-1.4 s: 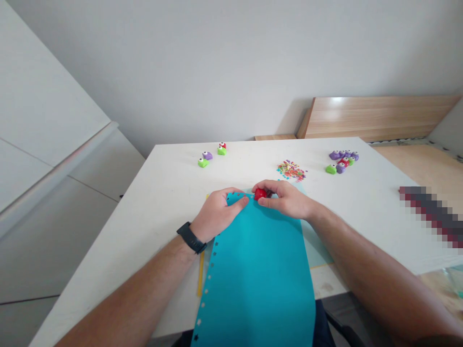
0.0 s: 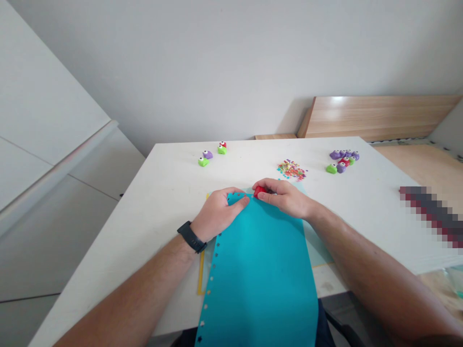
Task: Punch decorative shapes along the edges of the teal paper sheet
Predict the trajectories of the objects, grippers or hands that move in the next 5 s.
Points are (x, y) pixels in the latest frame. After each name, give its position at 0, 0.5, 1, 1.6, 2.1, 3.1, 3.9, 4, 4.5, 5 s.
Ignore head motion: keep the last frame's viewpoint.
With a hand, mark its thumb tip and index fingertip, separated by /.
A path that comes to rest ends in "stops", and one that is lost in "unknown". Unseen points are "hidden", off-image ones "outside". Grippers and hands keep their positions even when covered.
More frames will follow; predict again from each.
red craft punch: (260, 192) (263, 186) (265, 188) (278, 182) (275, 189) (273, 190) (276, 186) (274, 187) (272, 190) (294, 171)
left hand: (252, 197)/(249, 199) (250, 196)/(248, 197) (249, 194)/(246, 196) (252, 201)/(254, 200) (251, 205)/(255, 202) (251, 210)/(255, 206) (253, 207)/(255, 204) (254, 207)/(255, 205) (255, 206)/(256, 205) (252, 201)/(251, 199)
right hand: (259, 196)/(255, 195) (262, 190)/(258, 189) (263, 194)/(259, 191) (267, 182)/(269, 189) (265, 193)/(265, 196) (264, 195)/(264, 198) (265, 189)/(265, 194) (263, 190)/(265, 195) (261, 193)/(261, 197) (288, 170)/(288, 174)

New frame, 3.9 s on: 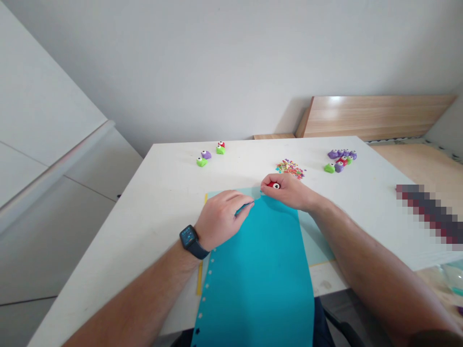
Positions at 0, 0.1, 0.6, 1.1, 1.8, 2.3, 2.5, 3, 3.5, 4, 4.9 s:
red craft punch: (274, 186) (273, 187) (271, 190) (292, 170) (276, 177) (265, 186) (266, 186) (266, 186) (265, 192) (265, 195) (265, 196)
left hand: (251, 206)/(254, 204) (252, 206)/(254, 205) (254, 206)/(255, 205) (251, 201)/(249, 199) (249, 196)/(246, 197) stops
right hand: (264, 189)/(264, 194) (262, 190)/(263, 195) (259, 193)/(259, 197) (286, 170)/(286, 173) (274, 172)/(265, 174) (263, 190)/(258, 184) (263, 190)/(257, 186) (263, 191)/(258, 187) (261, 200)/(256, 194) (264, 208)/(257, 195) (261, 205)/(259, 200)

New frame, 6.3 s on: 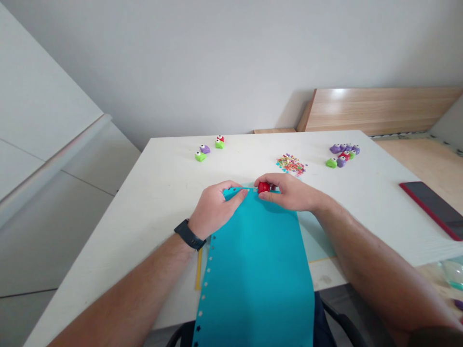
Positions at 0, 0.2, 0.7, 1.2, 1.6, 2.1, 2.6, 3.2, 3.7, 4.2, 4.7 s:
red craft punch: (264, 187) (266, 183) (273, 170) (286, 162) (287, 163) (271, 177) (270, 181) (269, 184) (268, 188) (262, 195) (263, 197)
right hand: (262, 196)/(256, 190) (264, 191)/(258, 184) (268, 174)/(266, 174) (278, 160)/(280, 169) (280, 158)/(281, 165) (266, 182)/(263, 182) (266, 186)/(262, 186) (266, 190)/(262, 191) (265, 198)/(263, 196) (260, 205)/(257, 202) (260, 207)/(255, 202)

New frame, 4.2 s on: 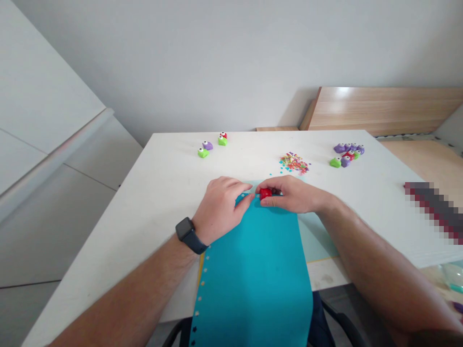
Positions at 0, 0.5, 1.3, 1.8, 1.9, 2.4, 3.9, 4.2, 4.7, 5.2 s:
red craft punch: (265, 194) (266, 195) (265, 196) (265, 195) (265, 194) (263, 193) (282, 162) (281, 166) (287, 160) (288, 161)
left hand: (255, 196)/(254, 190) (251, 196)/(249, 200) (251, 197)/(250, 200) (252, 197)/(253, 197) (251, 197)/(252, 197) stops
right hand: (263, 204)/(259, 200) (263, 206)/(258, 200) (261, 206)/(262, 204) (261, 205)/(259, 199) (260, 204)/(259, 199) (259, 203)/(258, 199) (286, 153)/(279, 163) (285, 153)/(276, 169) (290, 147)/(282, 162) (278, 162)/(284, 169)

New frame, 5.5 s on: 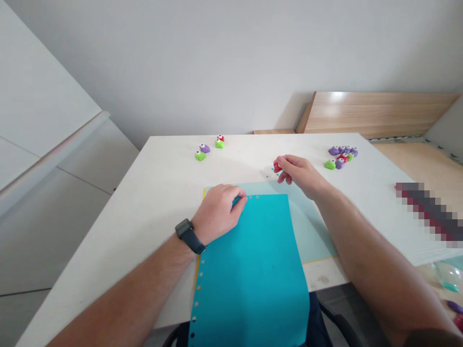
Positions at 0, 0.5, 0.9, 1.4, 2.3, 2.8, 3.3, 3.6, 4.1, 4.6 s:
red craft punch: (278, 167) (280, 167) (280, 168) (279, 168) (266, 185) (265, 191) (266, 195) stops
right hand: (278, 158)/(275, 168) (285, 153)/(270, 168) (284, 154)/(270, 171) (282, 156)/(269, 171) (261, 191)/(256, 185) (261, 199)/(256, 191) (265, 206)/(258, 196) stops

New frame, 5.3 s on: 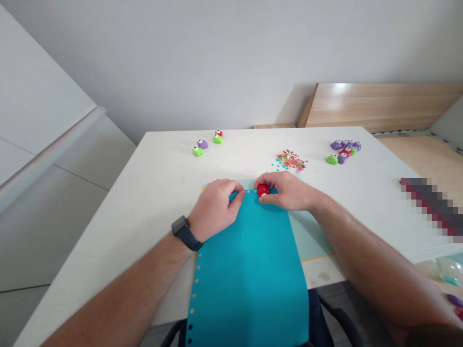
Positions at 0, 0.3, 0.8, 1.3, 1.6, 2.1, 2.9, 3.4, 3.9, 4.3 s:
teal paper sheet: (249, 259) (251, 258) (258, 258) (257, 258) (257, 257) (257, 257) (253, 259) (248, 263) stops
red craft punch: (263, 190) (264, 189) (263, 186) (266, 176) (275, 166) (265, 177) (266, 178) (258, 182) (263, 182) (271, 187)
left hand: (244, 192)/(244, 195) (244, 193)/(244, 196) (244, 193)/(244, 195) (244, 194)/(244, 196) (244, 193)/(244, 196) (244, 192)/(244, 195) (244, 193)/(245, 194) (251, 200)/(252, 197) (253, 199)/(252, 201) (255, 202)/(254, 203)
right hand: (263, 200)/(257, 193) (264, 199)/(257, 192) (264, 196)/(256, 187) (264, 184)/(260, 176) (270, 170)/(268, 166) (262, 184)/(259, 178) (265, 191)/(259, 179) (259, 195)/(252, 182) (261, 185)/(256, 183) (260, 196)/(258, 199)

